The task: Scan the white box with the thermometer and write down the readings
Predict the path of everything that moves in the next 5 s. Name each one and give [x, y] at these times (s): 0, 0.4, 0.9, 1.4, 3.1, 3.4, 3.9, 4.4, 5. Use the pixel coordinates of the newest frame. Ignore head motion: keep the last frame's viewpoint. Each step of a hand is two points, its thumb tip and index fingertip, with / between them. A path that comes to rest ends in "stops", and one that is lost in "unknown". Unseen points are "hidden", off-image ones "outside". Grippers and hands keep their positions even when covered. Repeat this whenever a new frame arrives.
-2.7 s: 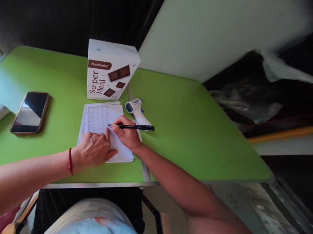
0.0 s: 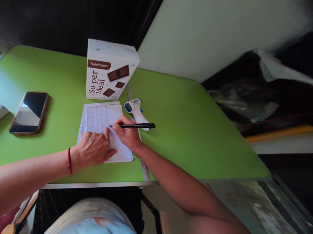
black pen: [132, 125] [134, 126] [135, 126] [133, 126] [121, 134] stops
white Super Meal box: [110, 70] [110, 70] [110, 70] [110, 70] [107, 71] [108, 71] [116, 69] stops
white and blue infrared thermometer: [136, 110] [136, 110] [136, 110] [136, 110] [136, 110] [136, 109] [130, 102] [124, 102] [125, 102]
left hand: [113, 150]/[105, 129] [113, 150]/[106, 129] [113, 150]/[106, 130] [113, 150]/[106, 130] [90, 95]/[86, 77] [94, 96]/[92, 81] [102, 88]/[99, 88] [103, 90]/[101, 89] [103, 93]/[103, 88]
right hand: [114, 123]/[117, 128] [116, 123]/[118, 127] [116, 123]/[119, 128] [114, 122]/[117, 127] [122, 120]/[113, 121] [130, 115]/[135, 107] [126, 103]/[117, 106] [120, 103]/[118, 112] [120, 103]/[116, 109]

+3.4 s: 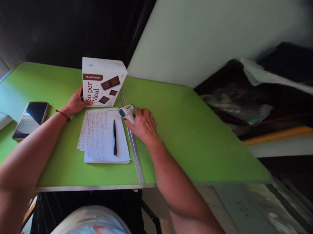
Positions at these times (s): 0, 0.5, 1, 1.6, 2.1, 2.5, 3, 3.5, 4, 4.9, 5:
white Super Meal box: [103, 83] [109, 81] [110, 82] stops
white and blue infrared thermometer: [130, 115] [120, 109] [116, 109] [117, 109] [117, 109] [117, 109] [116, 109] [115, 109] [115, 110] [120, 108] [127, 107]
left hand: [92, 104]/[90, 90] [99, 97]/[97, 96] [99, 99]/[98, 97] [99, 102]/[100, 97] [99, 102]/[99, 97] [99, 102]/[99, 97] [99, 102]/[99, 97] [98, 102]/[99, 97] [98, 102]/[99, 98] [98, 104]/[98, 94] [96, 103]/[96, 90]
right hand: [126, 121]/[130, 113] [119, 110]/[113, 113] [114, 110]/[113, 118] [114, 110]/[111, 116] [114, 110]/[113, 118] [114, 110]/[113, 118] [113, 111]/[113, 120] [112, 111]/[111, 117] [111, 112]/[111, 118] [116, 111]/[116, 116] [121, 111]/[122, 114]

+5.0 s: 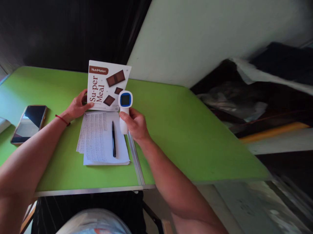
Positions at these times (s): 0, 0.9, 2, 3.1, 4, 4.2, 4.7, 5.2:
black pen: [113, 139] [113, 139] [113, 139] [145, 127] [129, 130] [129, 126] [131, 132] [129, 133]
white Super Meal box: [108, 86] [101, 84] stops
white and blue infrared thermometer: [125, 109] [128, 118] stops
left hand: [95, 106]/[94, 92] [91, 106]/[88, 90] [90, 106]/[88, 91] [87, 110]/[81, 102] [111, 166]/[106, 149] stops
right hand: [120, 112]/[121, 115] [123, 122]/[127, 123] [110, 132]/[113, 129] [132, 113]/[125, 116] [113, 129]/[114, 127] [112, 129]/[114, 127] [114, 130]/[117, 134] [113, 131]/[116, 135]

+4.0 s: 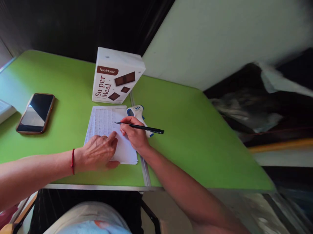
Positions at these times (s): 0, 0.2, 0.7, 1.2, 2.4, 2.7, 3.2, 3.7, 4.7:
right hand: [121, 125]/[122, 123] [120, 124]/[122, 123] [122, 126]/[125, 131] [121, 127]/[124, 131] [121, 127]/[125, 131] [123, 126]/[125, 131] stops

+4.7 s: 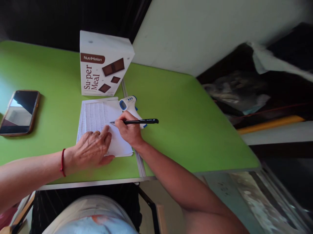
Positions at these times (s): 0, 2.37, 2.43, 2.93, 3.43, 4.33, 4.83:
black pen: [134, 122] [137, 126] [135, 127] [133, 128] [133, 128] [133, 127] [131, 127]
smartphone in orange case: [20, 113] [20, 113] [20, 113] [34, 112] [42, 101] stops
left hand: [110, 155]/[105, 139] [49, 152]/[39, 129] [46, 145]/[30, 123] [50, 126]/[24, 103] unknown
right hand: [117, 120]/[120, 124] [119, 116]/[116, 117] [118, 118]/[115, 118] [117, 119]/[114, 121] stops

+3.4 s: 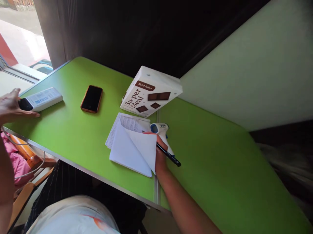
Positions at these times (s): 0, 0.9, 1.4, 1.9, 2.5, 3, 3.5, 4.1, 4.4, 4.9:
black pen: [162, 149] [161, 148] [159, 147] [157, 146] [155, 145] [157, 146] [156, 144] [156, 145] [157, 146] [159, 145]
smartphone in orange case: [92, 99] [92, 99] [92, 99] [92, 99] [92, 99] [92, 99] [92, 99] [93, 95] [97, 94] [100, 87]
white power bank with cable: [47, 98] [58, 94] [67, 84] [67, 81] [76, 84] [77, 83] [77, 76] [78, 74] stops

